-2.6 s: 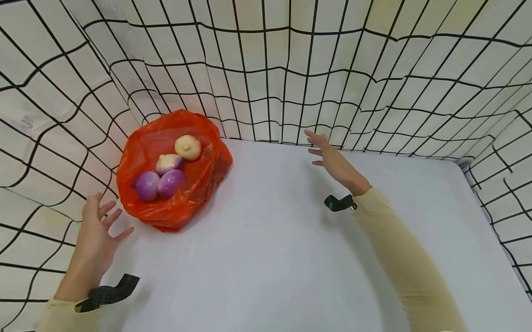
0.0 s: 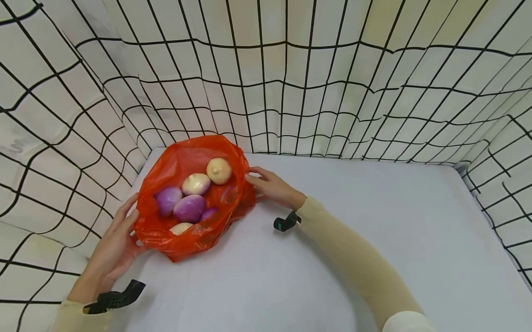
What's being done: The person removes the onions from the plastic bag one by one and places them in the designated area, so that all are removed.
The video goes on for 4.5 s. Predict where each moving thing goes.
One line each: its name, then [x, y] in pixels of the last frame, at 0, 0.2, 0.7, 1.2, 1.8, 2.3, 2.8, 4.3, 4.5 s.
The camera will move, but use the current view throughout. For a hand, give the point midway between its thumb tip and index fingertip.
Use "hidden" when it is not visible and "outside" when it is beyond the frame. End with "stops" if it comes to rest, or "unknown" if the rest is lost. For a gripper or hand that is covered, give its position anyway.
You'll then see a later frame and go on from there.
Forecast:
red plastic bag: [195, 197] [203, 200] [229, 203] [258, 208] [289, 215] [316, 222] [320, 224] [323, 231] [323, 231]
purple and white onion: hidden [238, 198] [263, 211] [290, 223] [320, 235] [345, 244] stops
cream white onion: [219, 171] [229, 173] [261, 181] [293, 191] [325, 201] [351, 209] [356, 214] stops
cream onion with purple base: [196, 184] [206, 186] [235, 189] [264, 194] [294, 200] [319, 206] stops
left hand: [130, 201] [140, 200] [170, 192] [203, 188] [234, 189] [261, 193] [256, 195] [260, 205] [261, 206]
right hand: [233, 174] [243, 178] [271, 191] [300, 205] [332, 217] [358, 226] [380, 206] [329, 243] [328, 241]

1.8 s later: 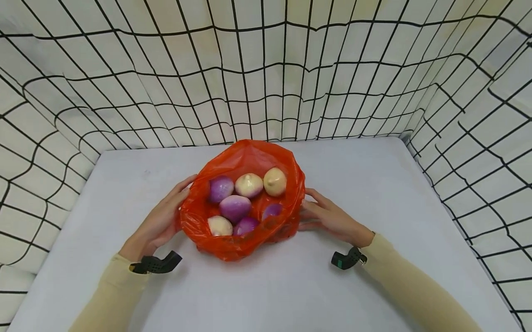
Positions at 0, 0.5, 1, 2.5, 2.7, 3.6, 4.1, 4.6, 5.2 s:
red plastic bag: [244, 200] [269, 203] [271, 204] [273, 209] stops
purple and white onion: [272, 214] [296, 219] [298, 220] [298, 220] [298, 222] [298, 219] [299, 214] [306, 205] [319, 194]
cream white onion: [275, 182] [299, 185] [302, 191] stops
cream onion with purple base: [249, 185] [273, 188] stops
left hand: [185, 182] [214, 182] [209, 185] [213, 194] stops
right hand: [286, 196] [311, 201] [324, 179] [284, 221] [283, 219] [284, 218] [289, 210] [298, 201] [312, 189]

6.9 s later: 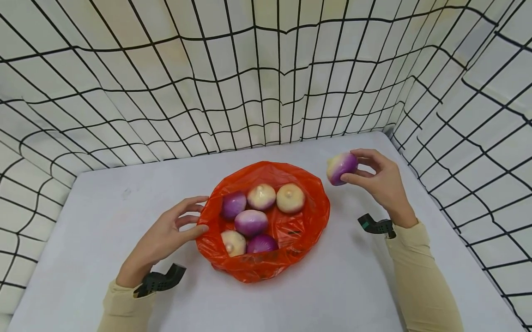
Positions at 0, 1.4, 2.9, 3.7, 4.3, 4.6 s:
purple and white onion: [342, 169] [353, 172] stops
right hand: [336, 165] [345, 168] [346, 163] [311, 176] [283, 193] [281, 195]

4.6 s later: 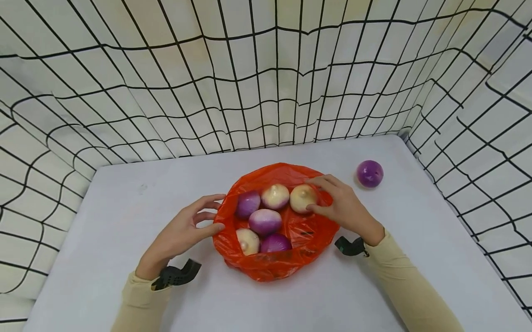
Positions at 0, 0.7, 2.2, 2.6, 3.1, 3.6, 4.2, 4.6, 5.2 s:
cream white onion: [303, 199] [303, 198] [308, 190] [324, 184] [346, 183] [367, 188] [378, 199] [381, 200] [385, 196]
right hand: [295, 195] [294, 200] [299, 192] [316, 188] [337, 186] [357, 191] [368, 202] [371, 203] [376, 198]

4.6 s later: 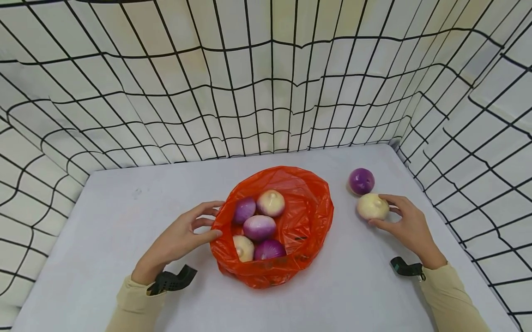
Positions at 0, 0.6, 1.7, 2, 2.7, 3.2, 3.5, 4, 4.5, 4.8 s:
right hand: [363, 210] [367, 205] [357, 191] [341, 184] [295, 171] [268, 179] [262, 188] [261, 200] [260, 204] [260, 205]

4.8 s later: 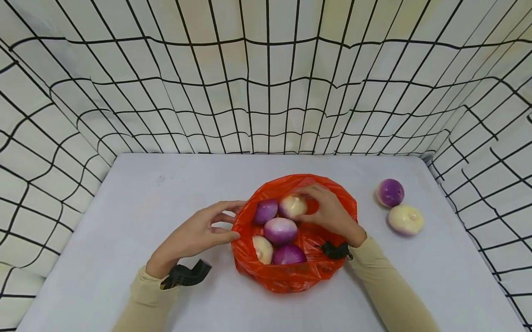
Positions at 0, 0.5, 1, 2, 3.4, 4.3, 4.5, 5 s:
cream onion with purple base: [293, 207] [293, 205] [294, 205] [302, 202] [352, 201] [365, 192] [364, 190] [359, 191]
right hand: [283, 206] [283, 206] [284, 206] [296, 205] [343, 205] [358, 195] [354, 193] [348, 193]

